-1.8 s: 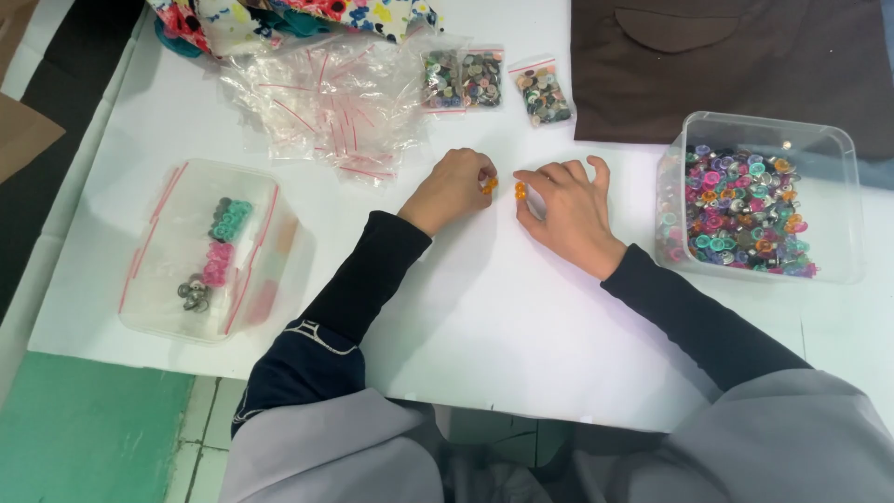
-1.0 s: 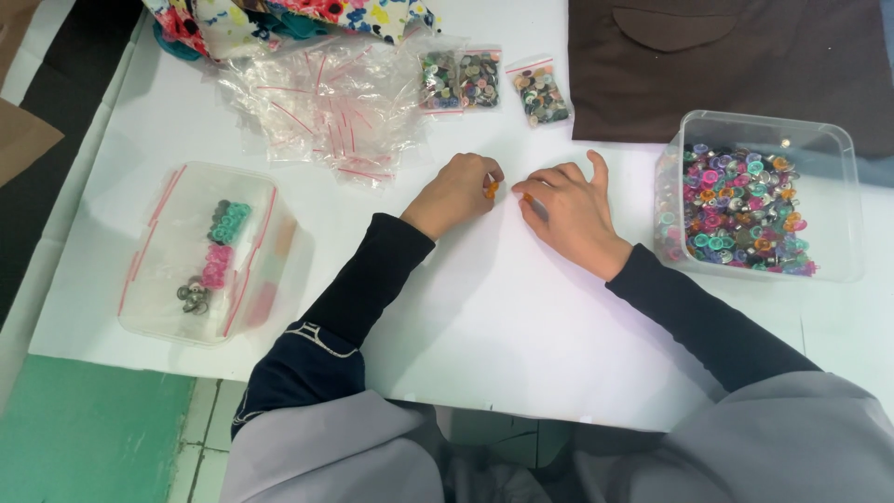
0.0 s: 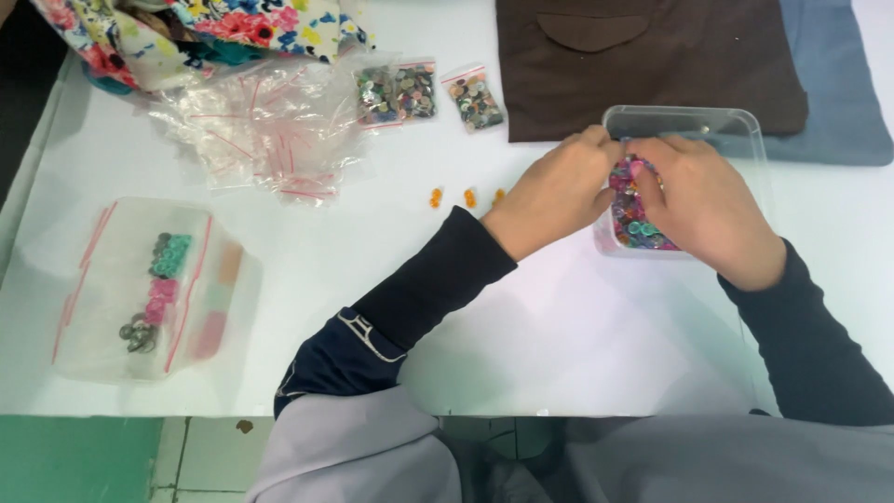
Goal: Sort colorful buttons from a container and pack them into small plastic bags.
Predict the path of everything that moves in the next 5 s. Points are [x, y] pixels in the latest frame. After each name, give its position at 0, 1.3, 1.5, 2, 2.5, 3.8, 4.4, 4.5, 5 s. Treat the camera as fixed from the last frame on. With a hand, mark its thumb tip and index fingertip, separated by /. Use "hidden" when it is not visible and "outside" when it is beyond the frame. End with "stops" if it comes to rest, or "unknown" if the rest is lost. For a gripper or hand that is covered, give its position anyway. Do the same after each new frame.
orange button pair: hidden hidden hidden hidden [594, 143] hidden hidden [410, 197] [410, 197]
left hand: [604, 186]/[611, 173] [634, 180]/[632, 180] [632, 189]/[631, 183] [646, 186]/[634, 180] [554, 167]/[543, 177] [409, 201]/[393, 207] [326, 185]/[322, 166] [321, 188]/[321, 171] [327, 195]/[324, 185]
right hand: [642, 167]/[626, 158] [650, 182]/[652, 170] [650, 186]/[652, 172] [658, 172]/[656, 160] [589, 149]/[586, 133] [416, 193]/[406, 185] [344, 177]/[328, 160] [345, 178]/[332, 163] [341, 188]/[339, 185]

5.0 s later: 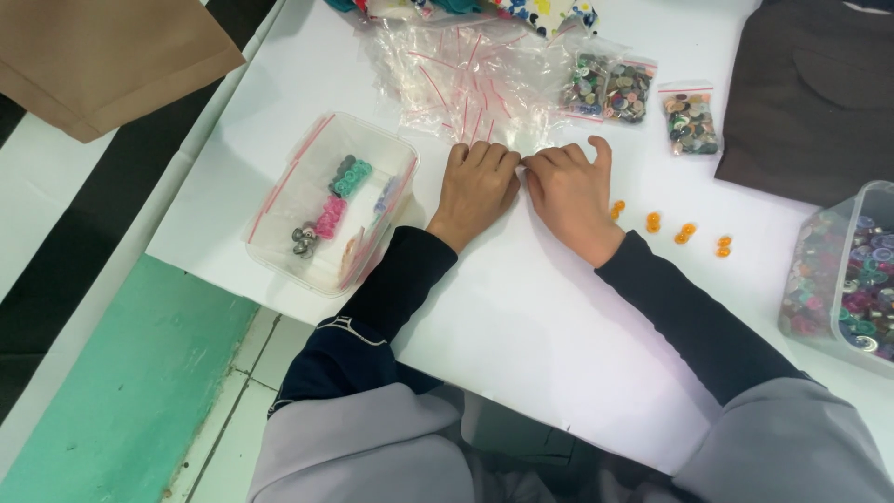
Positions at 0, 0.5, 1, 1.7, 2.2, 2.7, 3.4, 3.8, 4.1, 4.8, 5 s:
small clear zip bag: hidden [617, 156] [650, 205] [656, 207] [632, 216] [623, 219] [613, 233] [612, 228] [615, 226] [614, 224] [608, 227]
left hand: [511, 171]/[515, 161] [600, 165]/[591, 161] [626, 144]/[601, 85] [682, 234]/[691, 152] [653, 239]/[651, 175] [650, 237]/[640, 176] [622, 179]/[672, 225] [628, 177]/[680, 221] [628, 178]/[678, 211] [617, 174]/[662, 205] [622, 177]/[659, 203]
right hand: [530, 169]/[528, 166] [629, 166]/[667, 96] [676, 204]/[662, 198] [689, 191]/[674, 198] [672, 204]/[653, 196] [669, 198]/[657, 174] [654, 215]/[660, 168] [655, 203]/[668, 165] [656, 193]/[667, 186] [661, 185]/[654, 187] [662, 188]/[654, 190]

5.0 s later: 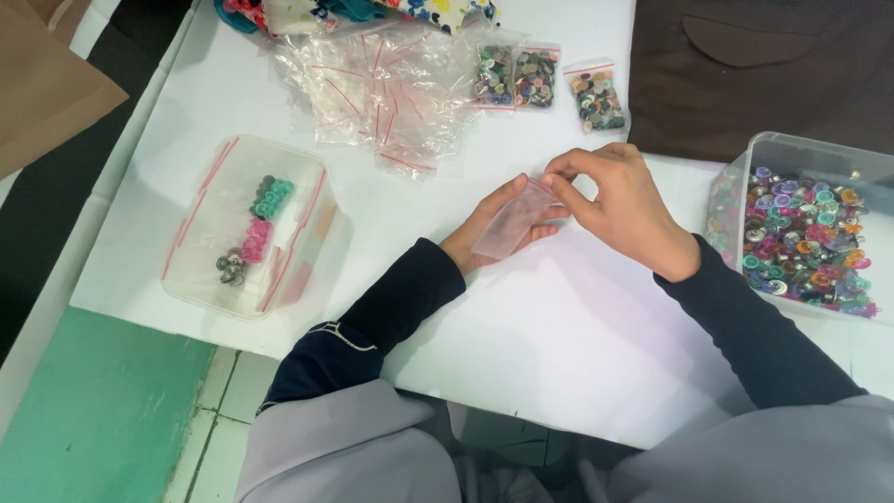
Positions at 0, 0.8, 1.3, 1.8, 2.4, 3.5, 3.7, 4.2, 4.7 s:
small clear zip bag: [514, 219] [525, 219] [517, 227] [518, 226] [533, 219] [524, 235] [529, 236] [470, 185] [472, 187]
orange button pair: hidden hidden hidden [517, 186] [517, 186] [517, 186] [517, 186] [517, 186] [536, 183]
left hand: [520, 170]/[565, 189] [544, 168]/[556, 175] [544, 180]/[563, 185] [547, 178]/[563, 191] [544, 172]/[565, 183] [555, 181]/[574, 219] [550, 187]/[567, 222] [467, 151]/[503, 151] [455, 142]/[500, 140]
right hand: [549, 177]/[544, 179] [555, 176]/[552, 177] [554, 205]/[543, 205] [560, 195]/[553, 198] [561, 200]/[560, 207] [549, 226]/[550, 234] [552, 220]/[543, 226] [547, 172]/[531, 159] [518, 199]/[512, 196]

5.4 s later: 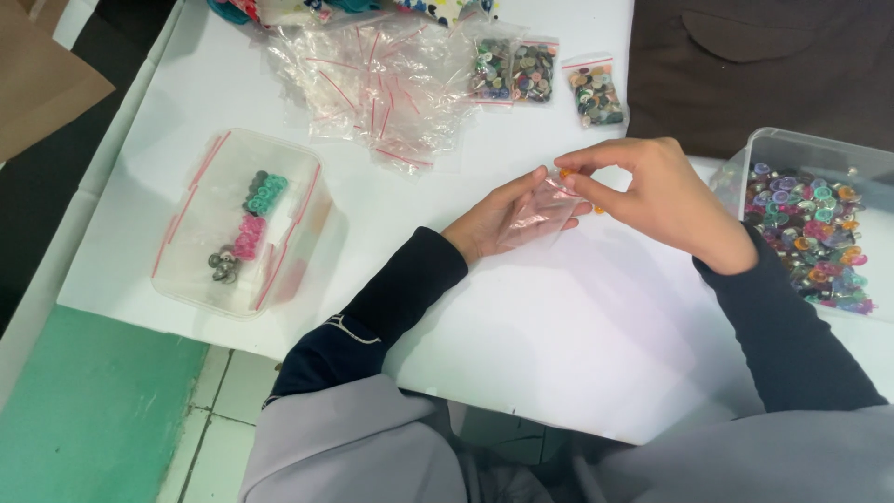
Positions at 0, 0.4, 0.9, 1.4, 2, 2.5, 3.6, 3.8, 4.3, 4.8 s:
small clear zip bag: [538, 212] [542, 216] [508, 196] [475, 184] [550, 223] [546, 198] [557, 212] [544, 203] [554, 202] [565, 220]
orange button pair: [566, 173] [537, 241] [503, 225] [476, 212] [543, 254] hidden hidden hidden hidden hidden
orange button pair: hidden hidden hidden hidden [570, 186] [545, 225] hidden hidden hidden hidden
left hand: [543, 163]/[583, 177] [553, 167]/[596, 180] [495, 145]/[539, 156] [451, 131]/[496, 132] [546, 179]/[584, 186] [522, 150]/[562, 149] [550, 170]/[584, 170] [528, 152]/[570, 153] [542, 156]/[580, 155] [573, 183]/[595, 174]
right hand: [572, 184]/[556, 169] [567, 191]/[571, 189] [550, 172]/[540, 145] [538, 204]/[528, 199] [576, 197]/[563, 181] [592, 193]/[581, 175] [589, 185]/[585, 180] [612, 205]/[605, 188] [610, 206]/[602, 203] [608, 197]/[589, 190]

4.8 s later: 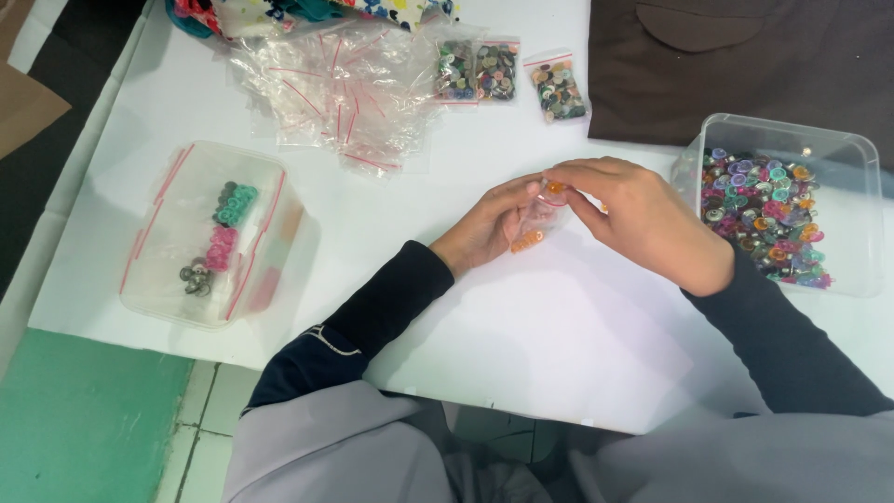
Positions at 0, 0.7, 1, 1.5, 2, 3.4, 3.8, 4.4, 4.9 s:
small clear zip bag: [535, 217] [529, 208] [533, 211] [534, 217] [524, 210] [548, 165] [548, 170] [557, 169] [559, 169]
orange button pair: [605, 207] [591, 171] [585, 156] hidden hidden hidden hidden hidden hidden
left hand: [539, 180]/[562, 170] [511, 159]/[547, 160] [520, 168]/[550, 165] [528, 172]/[555, 173] [500, 159]/[543, 162] [550, 204]/[543, 176] [552, 214]/[545, 191] [558, 212]/[552, 194] [547, 201]/[549, 189]
right hand: [569, 191]/[550, 186] [612, 213]/[610, 213] [584, 164]/[577, 151] [566, 183]/[537, 176] [563, 179]/[561, 135] [555, 190]/[560, 187] [551, 189]/[557, 186] [557, 189]/[562, 182] [550, 202]/[555, 180]

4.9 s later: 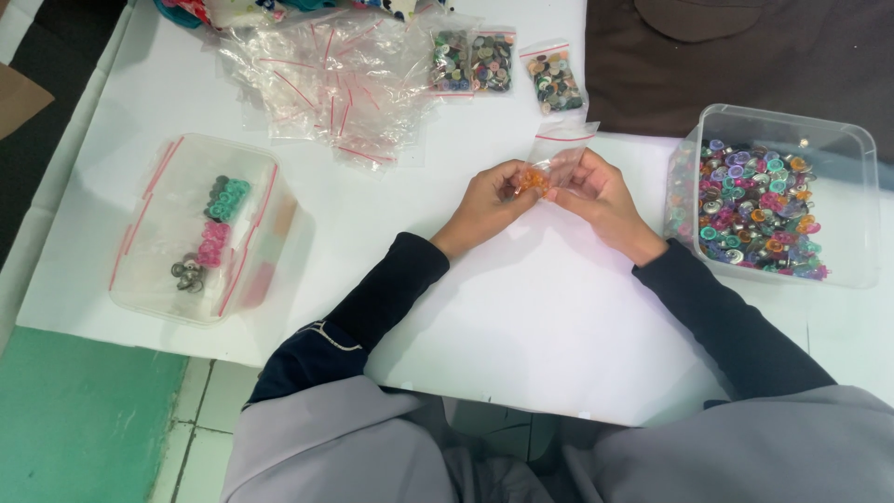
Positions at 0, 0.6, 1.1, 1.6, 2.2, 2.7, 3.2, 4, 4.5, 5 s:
small clear zip bag: [553, 159] [556, 166] [559, 163] [569, 158] [566, 179] [565, 177] [563, 179] [563, 180] [563, 183] [557, 175]
left hand: [541, 192]/[544, 180] [540, 195]/[546, 184] [540, 196]/[539, 159] [534, 179]/[542, 164] [537, 188]/[544, 183] [537, 197]/[543, 179] [535, 198]/[542, 180] [537, 190]/[548, 176] [538, 188]/[545, 179] [536, 187]/[539, 173]
right hand: [545, 192]/[550, 170] [546, 197]/[557, 170] [543, 198]/[548, 163] [554, 192]/[556, 164] [557, 185]/[551, 185] [553, 189]/[548, 189] [552, 197]/[550, 195] [552, 191]/[547, 186] [550, 186]/[547, 177] [554, 189]/[555, 166]

